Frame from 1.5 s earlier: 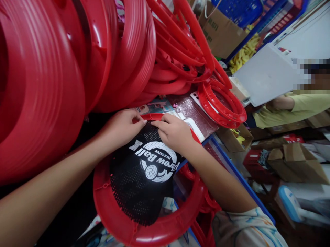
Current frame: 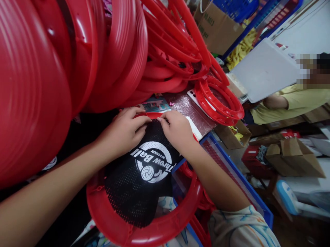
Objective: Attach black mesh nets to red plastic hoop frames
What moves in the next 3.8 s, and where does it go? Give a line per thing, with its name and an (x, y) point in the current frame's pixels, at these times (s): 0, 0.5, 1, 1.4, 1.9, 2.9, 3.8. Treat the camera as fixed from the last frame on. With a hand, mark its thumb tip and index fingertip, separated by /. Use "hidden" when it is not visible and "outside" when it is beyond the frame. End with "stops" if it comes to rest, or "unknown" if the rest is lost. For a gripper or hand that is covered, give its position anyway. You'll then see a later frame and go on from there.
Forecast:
black mesh net with white logo: (140, 172) (140, 172) (139, 175) (139, 176) (139, 176) (144, 175) (147, 178)
left hand: (145, 124)/(151, 121) (146, 125)/(153, 120) (144, 127)/(153, 121) (144, 129)/(157, 122) (144, 129)/(157, 122) (140, 125)/(140, 116) (144, 121)/(143, 124)
right hand: (161, 117)/(160, 120) (160, 116)/(161, 119) (160, 126)/(164, 130) (168, 122)/(167, 126) (169, 120)/(169, 125) (158, 133)/(159, 133) (161, 126)/(151, 125)

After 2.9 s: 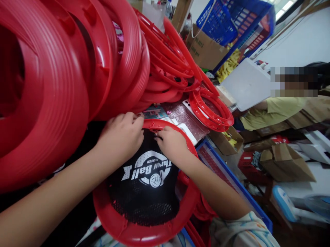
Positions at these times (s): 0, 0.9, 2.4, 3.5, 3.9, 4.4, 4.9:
black mesh net with white logo: (144, 178) (147, 180) (147, 179) (146, 179) (148, 185) stops
left hand: (141, 130)/(141, 122) (144, 127)/(143, 130) (148, 132)/(153, 127) (146, 133)/(155, 128) (139, 137)/(141, 132) (150, 134)/(153, 127) (152, 135)/(155, 131)
right hand: (157, 138)/(158, 139) (159, 132)/(150, 131) (162, 127)/(160, 128) (163, 125)/(161, 127) (158, 137)/(162, 139) (158, 143)/(160, 141) (161, 138)/(161, 140)

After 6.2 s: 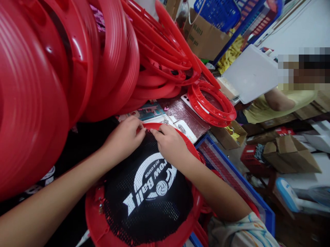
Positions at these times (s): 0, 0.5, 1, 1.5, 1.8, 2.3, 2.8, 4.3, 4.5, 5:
red plastic hoop frame: (144, 191) (143, 190) (142, 191) (143, 192) (150, 187) stops
black mesh net with white logo: (148, 187) (148, 188) (148, 186) (148, 190) (155, 184) (156, 188) (156, 186) (156, 183) stops
left hand: (144, 128)/(142, 132) (148, 137)/(154, 130) (149, 136)/(155, 130) (145, 136)/(152, 131) (139, 137)/(144, 133) (147, 137)/(147, 134) (148, 131)/(147, 135) (148, 132)/(148, 125) (149, 135)/(151, 126) (149, 137)/(154, 127)
right hand: (157, 135)/(150, 131) (161, 129)/(160, 130) (162, 126)/(161, 129) (162, 130)/(160, 130) (164, 141)/(168, 141) (163, 141)/(163, 142) (163, 137)/(152, 140) (163, 129)/(159, 125) (163, 127)/(162, 123) (163, 125)/(162, 121)

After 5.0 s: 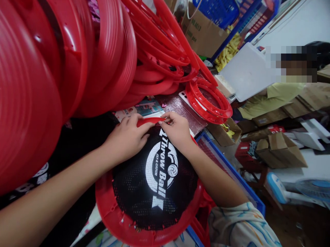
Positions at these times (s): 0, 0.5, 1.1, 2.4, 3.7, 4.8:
left hand: (147, 133)/(152, 123) (147, 133)/(151, 124) (146, 135)/(151, 125) (144, 136)/(144, 128) (148, 127)/(146, 129) (152, 134)/(157, 127)
right hand: (161, 121)/(160, 118) (161, 124)/(157, 121) (164, 121)/(165, 117) (161, 139)/(164, 142) (160, 132)/(155, 131) (167, 128)/(165, 120)

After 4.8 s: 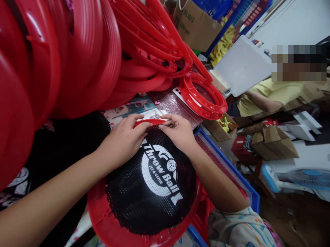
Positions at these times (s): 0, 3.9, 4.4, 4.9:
red plastic hoop frame: (144, 187) (151, 158) (154, 181) (151, 183)
black mesh net with white logo: (151, 180) (154, 155) (156, 178) (154, 179)
left hand: (145, 133)/(150, 125) (136, 117)/(139, 119) (128, 121)/(136, 120) (141, 125)/(140, 129)
right hand: (161, 126)/(159, 117) (149, 123)/(147, 125) (153, 127)/(153, 129) (152, 124)/(152, 127)

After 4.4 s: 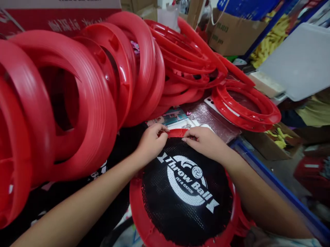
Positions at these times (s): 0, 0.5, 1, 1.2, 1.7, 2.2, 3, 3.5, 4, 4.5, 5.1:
red plastic hoop frame: (185, 193) (182, 195) (181, 194) (180, 195) (178, 196) (177, 197) (174, 196) stops
black mesh net with white logo: (187, 190) (185, 191) (184, 191) (183, 191) (183, 193) (181, 194) stops
left hand: (164, 133)/(170, 132) (174, 137)/(173, 141) (175, 134)/(171, 141) (174, 135)/(171, 141) (177, 146)/(181, 137) (176, 147)/(185, 139) (176, 148)/(183, 138) (176, 149)/(182, 138) (176, 149)/(182, 138) (176, 149)/(181, 138) (176, 148)/(176, 138)
right hand: (185, 139)/(184, 141) (183, 136)/(183, 140) (184, 135)/(184, 140) (184, 136)/(183, 138) (192, 138)/(189, 132) (190, 136)/(188, 132) (199, 135)/(198, 136) (197, 145)/(199, 147) (199, 141)/(200, 145) (197, 140)/(199, 144) (192, 143)/(189, 143)

